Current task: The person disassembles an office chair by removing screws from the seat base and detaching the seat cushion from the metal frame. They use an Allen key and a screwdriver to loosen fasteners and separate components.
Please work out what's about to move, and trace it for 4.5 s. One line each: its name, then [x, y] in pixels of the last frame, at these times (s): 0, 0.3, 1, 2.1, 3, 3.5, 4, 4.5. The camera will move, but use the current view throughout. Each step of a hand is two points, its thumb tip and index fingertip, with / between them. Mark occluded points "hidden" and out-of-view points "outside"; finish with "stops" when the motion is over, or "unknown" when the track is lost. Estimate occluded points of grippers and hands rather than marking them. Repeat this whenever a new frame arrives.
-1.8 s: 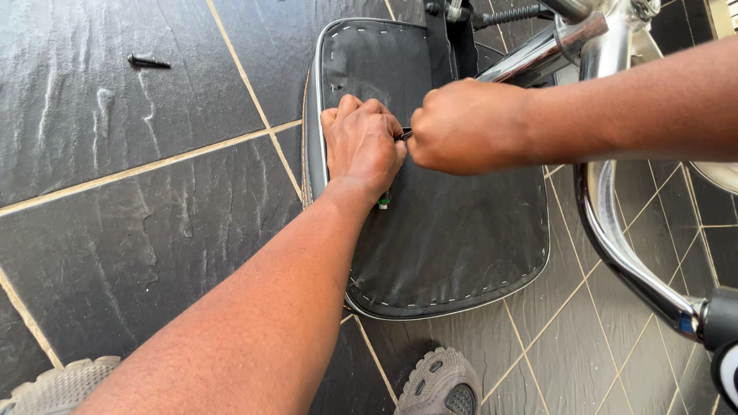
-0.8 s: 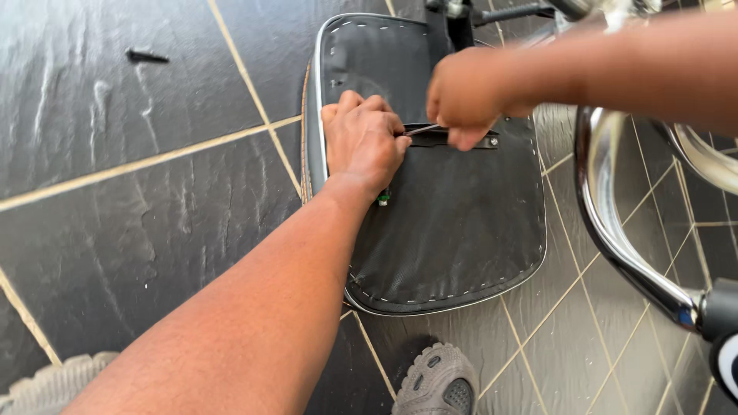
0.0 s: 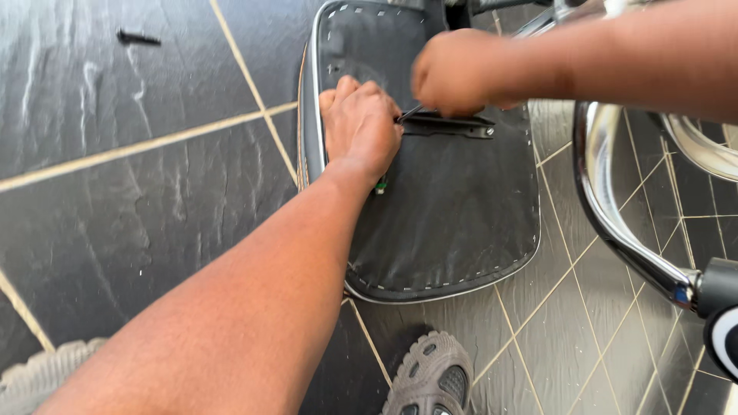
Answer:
silver Allen key: [409, 113] [404, 118] [429, 114] [434, 101] [442, 110] [441, 115] [414, 113] [417, 114]
green and black screwdriver handle: [381, 184] [382, 186] [387, 188] [383, 179] [392, 178] [395, 178] [382, 177] [388, 184]
left hand: [397, 127]/[401, 118] [394, 126]/[395, 119] [409, 128]/[408, 123] [415, 127]/[411, 120] [419, 130]/[416, 124] [430, 131]/[420, 121] [409, 121]/[404, 118] [410, 125]/[407, 119]
right hand: [441, 110]/[426, 108] [450, 117]/[426, 118] [473, 109]/[453, 101] [467, 85]/[463, 90] [460, 99]/[466, 96] [465, 112]/[453, 115] [455, 132]/[462, 128] [459, 105]/[455, 100]

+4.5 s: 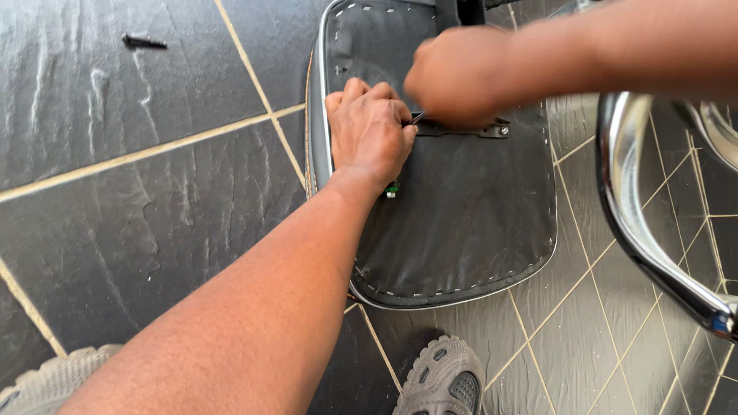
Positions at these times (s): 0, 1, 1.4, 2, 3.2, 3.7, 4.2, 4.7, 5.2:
silver Allen key: [416, 118] [416, 118] [410, 116] [409, 116] hidden hidden hidden hidden [531, 112]
green and black screwdriver handle: [392, 188] [388, 188] [387, 188] [388, 188] [375, 215] [387, 203] [365, 201] [349, 212] [481, 345]
left hand: [410, 129]/[407, 123] [399, 127]/[398, 123] [399, 125]/[395, 119] [406, 125]/[401, 118] [395, 146]/[389, 142] [397, 138]/[393, 133] [393, 134]/[378, 115] [346, 133]/[333, 102] [500, 232]/[490, 238]
right hand: [458, 107]/[454, 102] [433, 113]/[425, 119] [443, 112]/[414, 108] [481, 92]/[467, 90] [420, 145]/[430, 148] [431, 130]/[439, 135] [391, 147]/[416, 149] [435, 93]/[414, 87] [563, 161]/[522, 147]

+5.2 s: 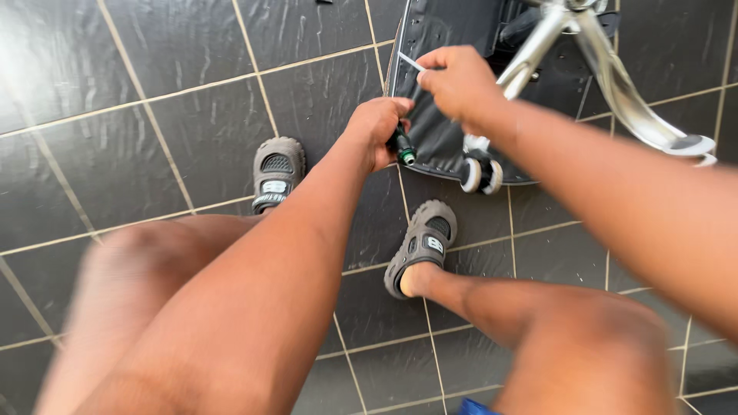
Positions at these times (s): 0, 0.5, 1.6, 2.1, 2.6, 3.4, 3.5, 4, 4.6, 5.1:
silver Allen key: [412, 62] [435, 171] [184, 189] [322, 138] [382, 114] outside outside outside hidden hidden
green and black screwdriver handle: [402, 144] [418, 225] [273, 361] [462, 244] [493, 243] [148, 127] [52, 78] outside hidden hidden
left hand: [409, 102]/[411, 107] [421, 126]/[439, 141] [112, 169]/[172, 148] [287, 112]/[315, 103] [384, 97]/[396, 75] outside outside outside unknown
right hand: [423, 78]/[417, 74] [432, 204]/[443, 167] [270, 364]/[283, 336] [490, 239]/[465, 217] [489, 208]/[498, 171] [51, 40]/[131, 18] outside unknown

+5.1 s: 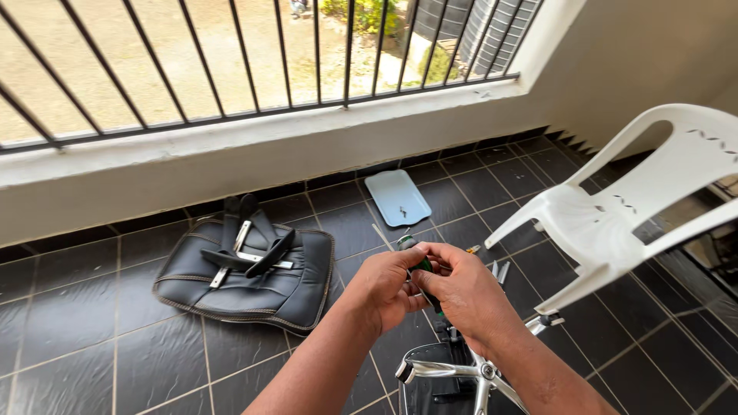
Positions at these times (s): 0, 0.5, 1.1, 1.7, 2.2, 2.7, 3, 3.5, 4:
silver Allen key: [387, 242] [373, 234] [365, 228] [385, 224] [424, 241] [423, 233] [415, 245] [404, 243] [338, 229]
green and black screwdriver handle: [422, 272] [388, 256] [373, 240] [404, 235] [460, 249] [467, 256] [461, 263] [432, 282] [341, 278]
left hand: [421, 242]/[436, 256] [390, 245]/[404, 248] [367, 226]/[383, 222] [389, 224]/[397, 222] [428, 242]/[425, 244] [435, 245]/[433, 248] [430, 251]/[422, 258] [412, 249]/[404, 254] [335, 250]/[346, 253]
right hand: [415, 272]/[406, 258] [378, 271]/[390, 237] [368, 250]/[379, 233] [401, 265]/[406, 237] [428, 264]/[433, 260] [437, 273]/[440, 265] [434, 281]/[437, 270] [407, 272]/[407, 263] [327, 273]/[332, 248]

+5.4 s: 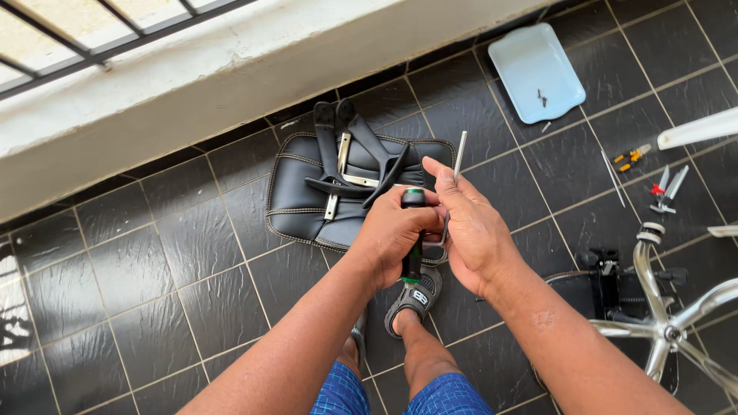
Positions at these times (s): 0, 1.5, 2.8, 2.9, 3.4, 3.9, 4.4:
silver Allen key: [454, 184] [522, 163] [634, 281] [639, 296] [690, 365] [661, 385] [597, 369]
green and black screwdriver handle: [413, 234] [451, 191] [564, 276] [572, 289] [601, 348] [580, 368] [531, 348]
left hand: [443, 214]/[441, 204] [481, 184]/[480, 174] [590, 271]/[581, 245] [604, 281]/[588, 257] [634, 329]/[618, 316] [610, 346]/[596, 333] [552, 330]/[546, 316]
right hand: [449, 173]/[425, 165] [511, 169]/[501, 170] [600, 279]/[601, 270] [607, 291]/[609, 282] [650, 349]/[651, 340] [624, 368]/[624, 359] [567, 352]/[567, 342]

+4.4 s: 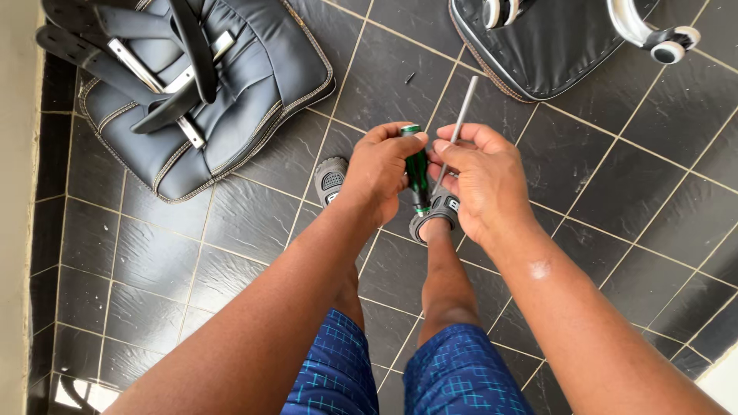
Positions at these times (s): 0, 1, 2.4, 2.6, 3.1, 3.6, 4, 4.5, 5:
silver Allen key: [457, 133] [365, 80] [382, 142] stops
green and black screwdriver handle: [416, 169] [359, 102] [344, 130] [344, 130] [344, 130] [344, 130] hidden hidden hidden
black chair seat with chrome wheeled base: [553, 29] hidden [486, 52] [492, 53] [539, 33] [521, 28] [501, 33] [517, 70] [542, 53]
left hand: [421, 135]/[415, 128] [364, 93]/[356, 87] [386, 106]/[378, 103] [397, 92]/[394, 100] [445, 19]/[449, 24] [435, 8]/[428, 10] [409, 36]/[394, 48] [423, 71]/[410, 82] [425, 59]/[429, 52]
right hand: [441, 144]/[438, 134] [370, 86]/[371, 82] [445, 76]/[429, 84] [450, 81]/[435, 87] [479, 62]/[460, 66] [468, 45]/[454, 53] [461, 53]/[450, 69] [416, 114]/[457, 108] [477, 106]/[483, 86]

